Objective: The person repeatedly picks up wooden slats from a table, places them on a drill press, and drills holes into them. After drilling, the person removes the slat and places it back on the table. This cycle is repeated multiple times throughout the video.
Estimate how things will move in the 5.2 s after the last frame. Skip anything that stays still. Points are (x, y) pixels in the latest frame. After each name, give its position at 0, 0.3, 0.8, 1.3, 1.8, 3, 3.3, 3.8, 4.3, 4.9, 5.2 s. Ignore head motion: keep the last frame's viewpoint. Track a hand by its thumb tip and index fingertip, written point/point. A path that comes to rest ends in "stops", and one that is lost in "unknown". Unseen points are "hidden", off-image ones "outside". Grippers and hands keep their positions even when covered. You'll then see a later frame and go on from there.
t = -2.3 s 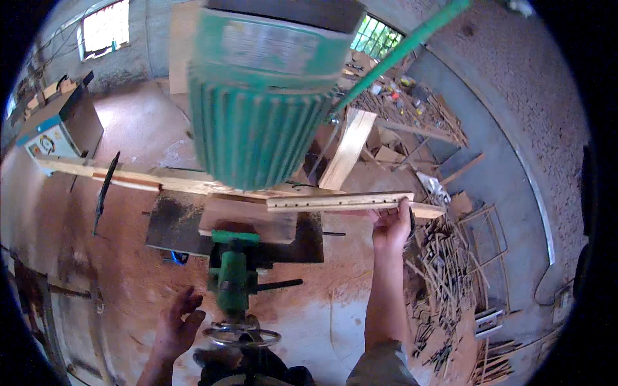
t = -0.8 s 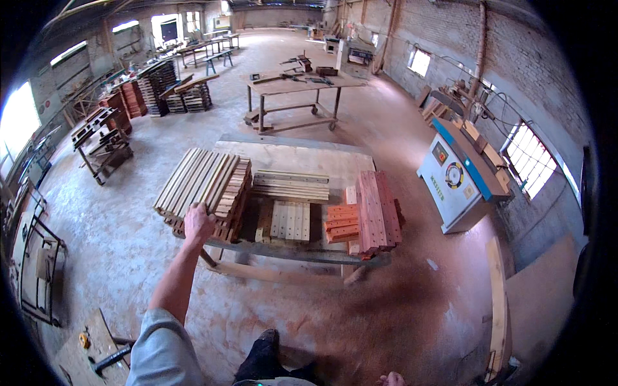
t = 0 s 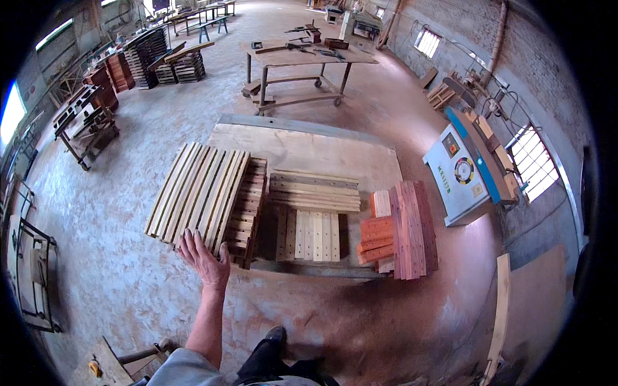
left hand: (222, 246)/(196, 231) (221, 242)/(194, 231) (275, 317)/(274, 298) outside (373, 384)/(370, 378) outside outside outside outside outside outside
right hand: (372, 373)/(370, 373) (368, 381)/(366, 381) outside outside unknown

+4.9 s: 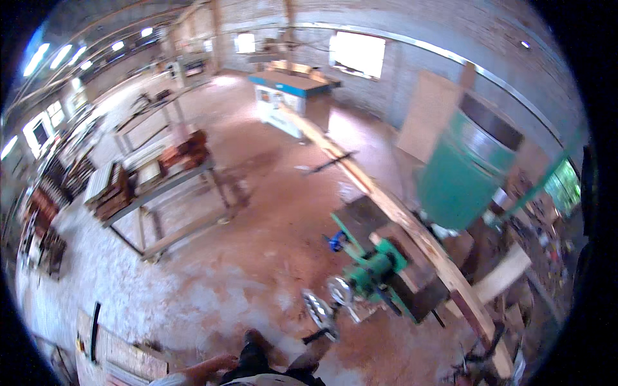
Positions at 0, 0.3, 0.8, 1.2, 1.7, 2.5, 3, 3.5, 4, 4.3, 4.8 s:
pale wooden slat with holes: hidden hidden (145, 163) (145, 163) (145, 163) (143, 162) (174, 140) (326, 179) (376, 207) (375, 208) (389, 224)
left hand: (240, 364)/(237, 360) (233, 353)/(232, 348) (191, 286)/(193, 286) (159, 238)/(162, 240) (132, 183)/(135, 187) (128, 165)/(127, 168) (142, 137)/(146, 134) (286, 143)/(292, 146) (354, 174)/(355, 177) (356, 174)/(356, 178) (370, 191)/(369, 195)
right hand: (447, 343)/(453, 338) (422, 304)/(428, 303) (365, 236)/(364, 244) (246, 203)/(245, 212) (240, 197)/(241, 202) (228, 209)/(230, 215) (237, 231)/(239, 237) (257, 302)/(257, 305) (295, 338)/(293, 338) (332, 358)/(326, 356) (344, 362)/(339, 361)

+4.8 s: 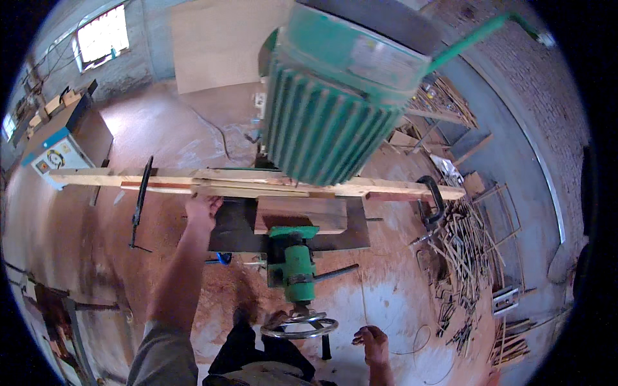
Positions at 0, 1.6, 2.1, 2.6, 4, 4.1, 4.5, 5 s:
green drill feed lever with white grip: (475, 39) (475, 39) (493, 83) (505, 129) (441, 233) (445, 231) (402, 70) (402, 70)
left hand: (207, 184)/(208, 186) (223, 191)/(223, 191) (222, 189)/(223, 192) (221, 191)/(222, 192) (223, 189)/(224, 191) (222, 190)/(223, 191) (205, 191)/(202, 190) (202, 192)/(201, 194)

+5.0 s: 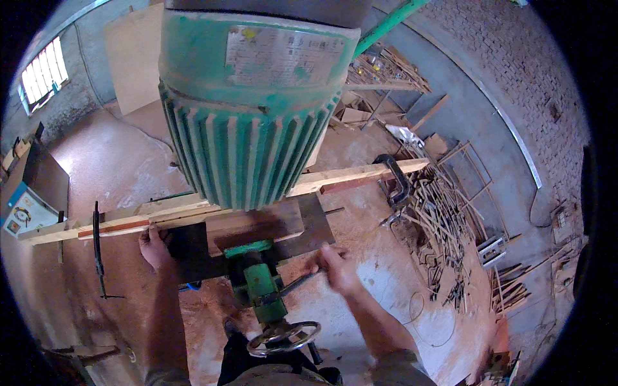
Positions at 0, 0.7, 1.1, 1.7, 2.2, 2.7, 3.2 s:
pale wooden slat with holes: (207, 215) (264, 201) stops
green drill feed lever with white grip: (401, 14) (401, 14) (401, 14) (401, 14) outside (469, 85) (460, 156)
black vise locking lever: (301, 280) (216, 299) stops
left hand: (152, 225)/(152, 227) (199, 211)/(195, 210) (212, 212)/(208, 215) (177, 243)/(175, 241) (187, 254)/(187, 250) stops
right hand: (322, 246)/(312, 266) (325, 220)/(318, 219) (333, 217)/(328, 209) (174, 297)/(184, 295) unknown

